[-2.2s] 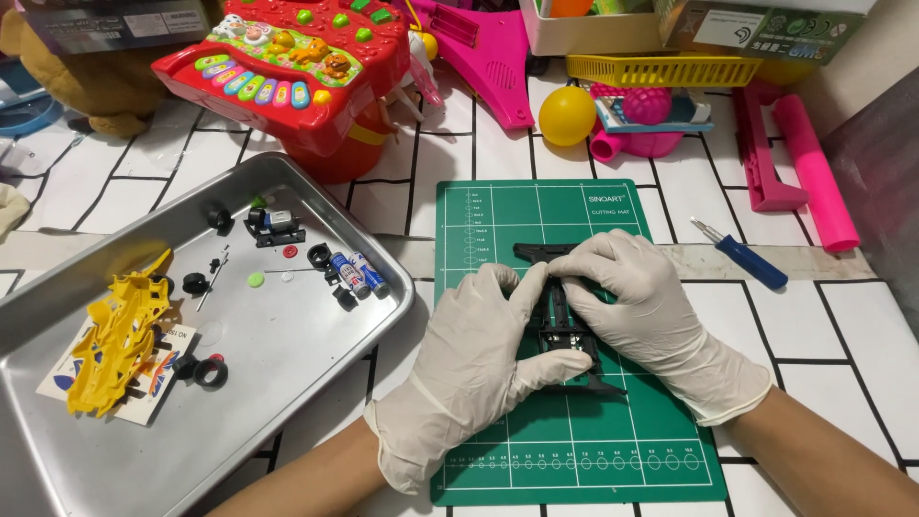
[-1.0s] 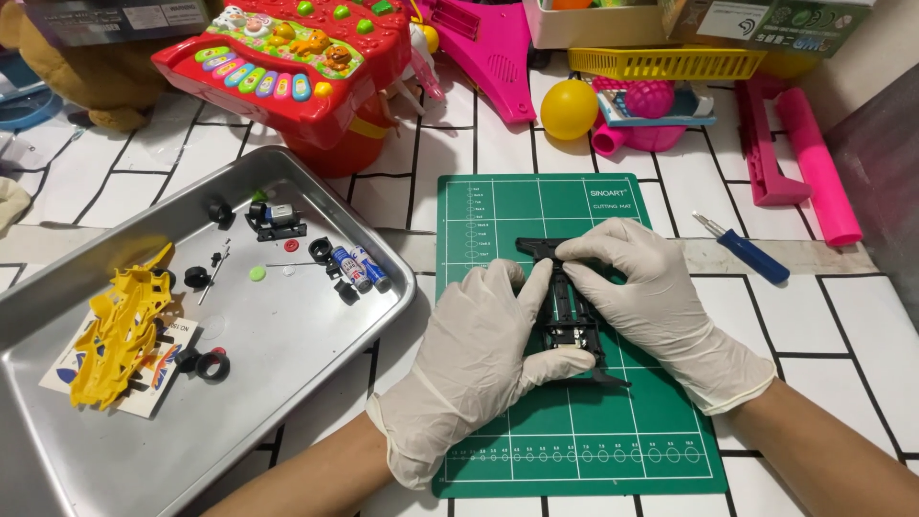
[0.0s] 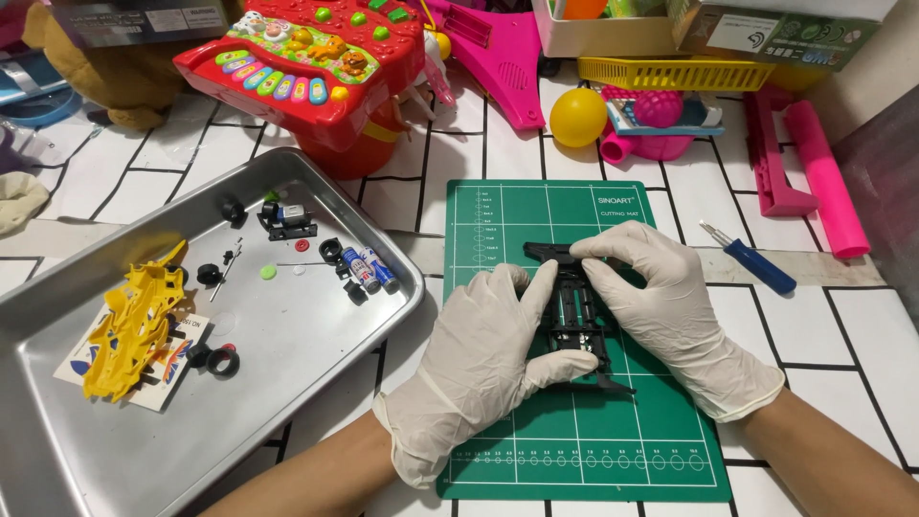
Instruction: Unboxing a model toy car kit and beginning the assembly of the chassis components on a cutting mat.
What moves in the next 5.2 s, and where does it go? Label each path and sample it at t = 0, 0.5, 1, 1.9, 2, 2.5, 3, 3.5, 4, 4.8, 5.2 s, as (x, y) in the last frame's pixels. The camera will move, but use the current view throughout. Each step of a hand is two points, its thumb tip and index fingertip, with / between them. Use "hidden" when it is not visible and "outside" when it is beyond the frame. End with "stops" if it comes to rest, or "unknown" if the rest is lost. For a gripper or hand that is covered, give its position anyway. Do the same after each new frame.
tiny black plastic fitting: (228, 257) (228, 257) (228, 257) (228, 257) (228, 257) hidden hidden hidden hidden (586, 290) (578, 288)
left hand: (594, 361)/(554, 261) (594, 361)/(554, 265) (595, 362)/(557, 263) (556, 345)/(572, 267) (506, 345)/(540, 302) (213, 249)/(225, 240) (222, 248)/(238, 247) (189, 241)/(234, 232) (401, 294)/(428, 265) (576, 304)/(589, 279) (566, 302)/(567, 281)
right hand: (587, 258)/(576, 251) (577, 266)/(573, 255) (578, 265)/(573, 255) (591, 260)/(581, 247) (594, 259)/(583, 245) (596, 257)/(585, 238) (597, 258)/(586, 241) (599, 255)/(588, 240) (606, 256)/(598, 241) (601, 290)/(602, 237) (589, 292)/(589, 247)

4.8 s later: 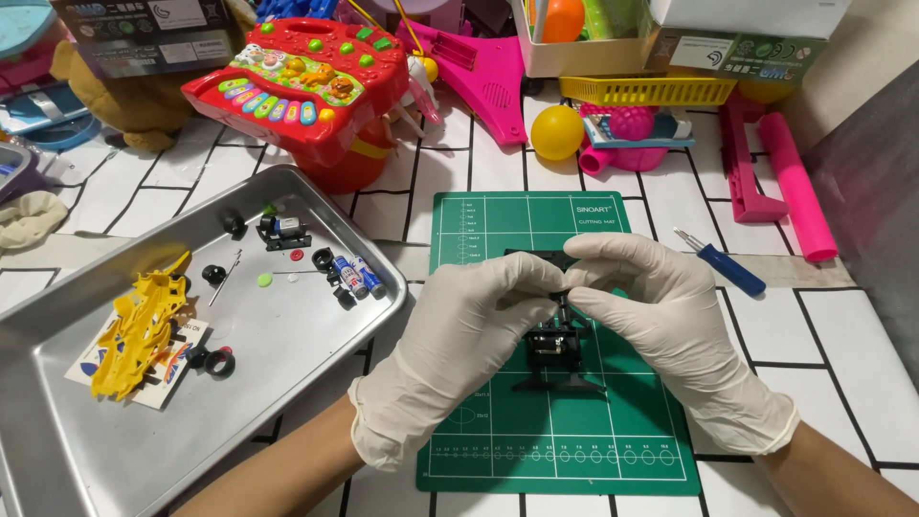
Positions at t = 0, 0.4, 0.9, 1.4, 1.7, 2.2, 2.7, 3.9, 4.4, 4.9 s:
left hand: (548, 309)/(559, 285) (542, 308)/(541, 288) (534, 307)/(526, 261) (530, 298)/(523, 240) (533, 303)/(527, 243) (532, 310)/(531, 244) (534, 315)/(533, 244) (535, 314)/(534, 242) (531, 314)/(535, 247) (534, 315)/(533, 252)
right hand: (571, 296)/(571, 246) (561, 298)/(559, 255) (565, 278)/(561, 237) (565, 269)/(548, 217) (570, 278)/(543, 230) (568, 276)/(542, 233) (572, 277)/(542, 238) (563, 276)/(532, 245) (557, 275)/(529, 249) (563, 275)/(539, 245)

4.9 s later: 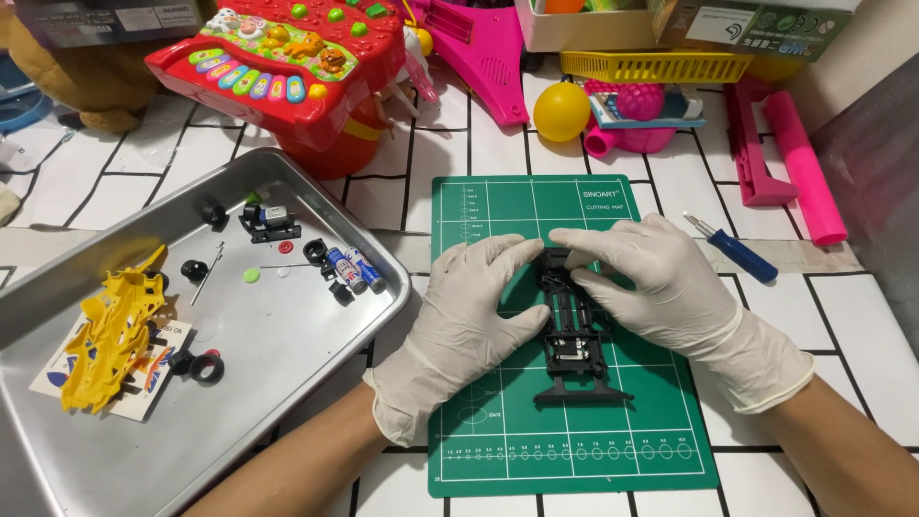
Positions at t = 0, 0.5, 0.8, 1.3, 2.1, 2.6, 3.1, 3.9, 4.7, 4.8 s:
flat black plastic gear cover: (277, 234) (277, 234) (277, 234) (277, 234) (277, 234) (277, 234) (277, 234) (277, 234) (287, 237) (321, 237)
left hand: (545, 309)/(543, 243) (543, 310)/(553, 266) (544, 310)/(553, 271) (544, 311)/(555, 273) (543, 313)/(556, 275) (542, 314)/(554, 276) (531, 294)/(549, 265) (259, 261)/(257, 233) (258, 252)/(274, 241) (287, 262)/(309, 244)
right hand: (576, 267)/(552, 236) (575, 288)/(551, 238) (577, 282)/(547, 239) (579, 275)/(549, 234) (601, 267)/(576, 227) (602, 266)/(580, 228) (614, 265)/(605, 224) (624, 270)/(614, 227) (625, 266)/(614, 234) (624, 266)/(612, 239)

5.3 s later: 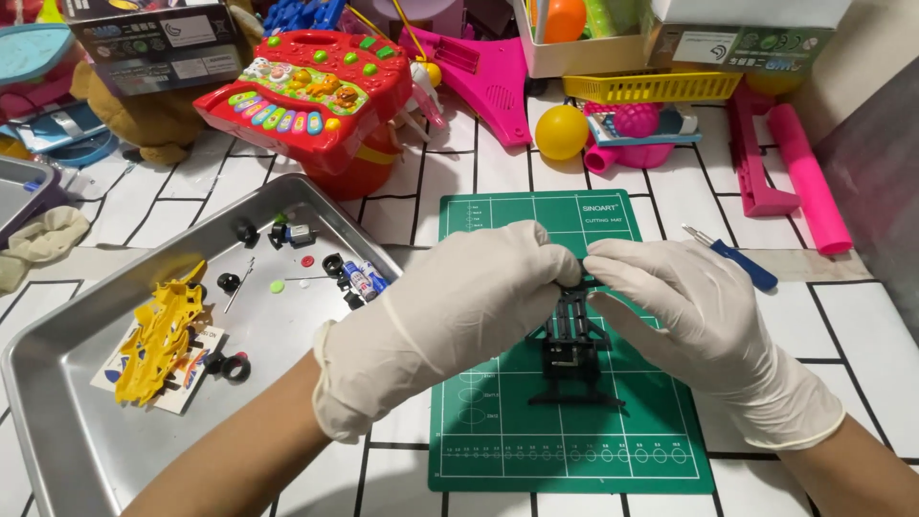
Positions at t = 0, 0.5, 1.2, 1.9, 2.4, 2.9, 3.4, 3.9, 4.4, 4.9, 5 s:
flat black plastic gear cover: (580, 280) (578, 267) (569, 268) (564, 273) stops
left hand: (555, 290)/(564, 289) (560, 263)/(581, 255) (550, 268)/(560, 229) (538, 295)/(547, 265) (540, 294)/(545, 271) (536, 292)/(545, 273) (539, 289)/(543, 272) (537, 288)/(545, 274) (535, 288)/(542, 281) (532, 299)/(542, 290) (539, 295)/(539, 287)
right hand: (594, 292)/(593, 262) (598, 258)/(593, 261) (583, 274)/(582, 267) (584, 284)/(577, 276) stops

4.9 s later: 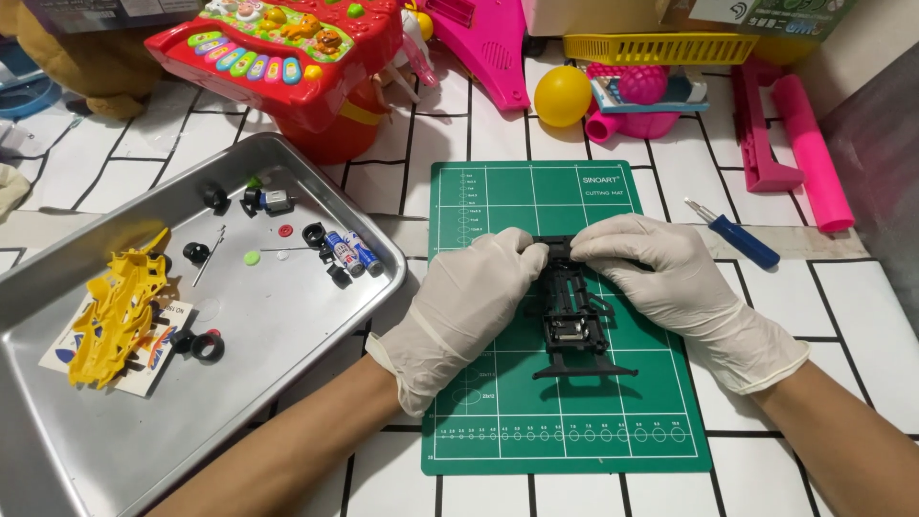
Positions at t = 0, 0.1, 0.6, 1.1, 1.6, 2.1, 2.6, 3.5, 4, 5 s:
left hand: (525, 274)/(536, 264) (532, 270)/(533, 262) (529, 269)/(534, 256) (533, 267)/(534, 212) (536, 263)/(533, 219) (538, 264)/(534, 221) (534, 262)/(533, 221) (535, 263)/(534, 221) (534, 263)/(530, 217) (218, 212)/(245, 187)
right hand: (581, 254)/(571, 255) (580, 254)/(571, 257) (584, 254)/(573, 259) (585, 254)/(577, 216) (580, 258)/(569, 227) (563, 279)/(555, 230) (557, 278)/(550, 222) (581, 255)/(566, 215) (572, 248)/(564, 217) (599, 239)/(586, 199)

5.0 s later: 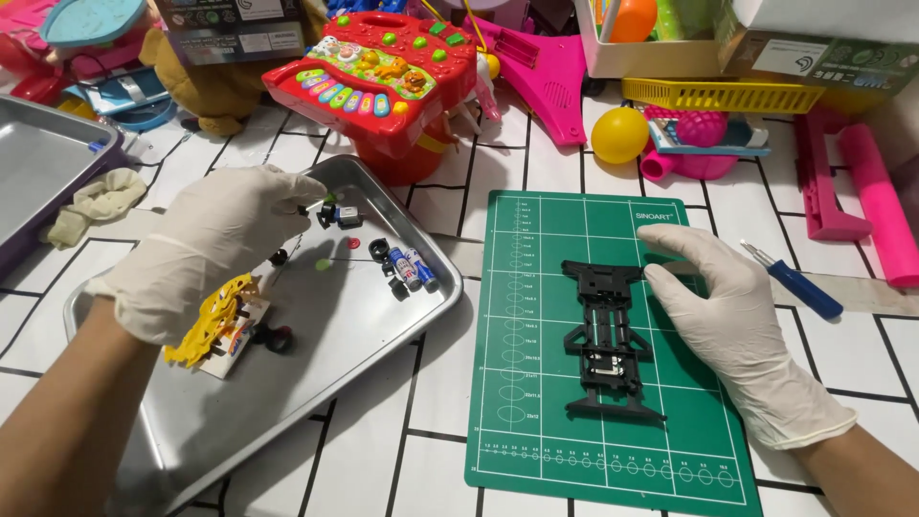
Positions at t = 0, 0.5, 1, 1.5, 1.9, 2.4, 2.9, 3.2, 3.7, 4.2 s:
left hand: (302, 219)/(326, 199) (355, 242)/(374, 211) (320, 234)/(372, 214) (296, 207)/(323, 184) (327, 207)/(336, 213) (335, 204)/(333, 212) (384, 231)/(395, 199) (509, 280)/(537, 227) (606, 319)/(643, 254) (345, 230)/(324, 231)
right hand: (651, 270)/(640, 230) (654, 273)/(641, 234) (652, 274)/(639, 238) (651, 275)/(639, 238) (651, 273)/(639, 237) (655, 273)/(645, 234) (659, 268)/(651, 231) (613, 310)/(622, 280) (613, 324)/(631, 299) (649, 288)/(633, 280)

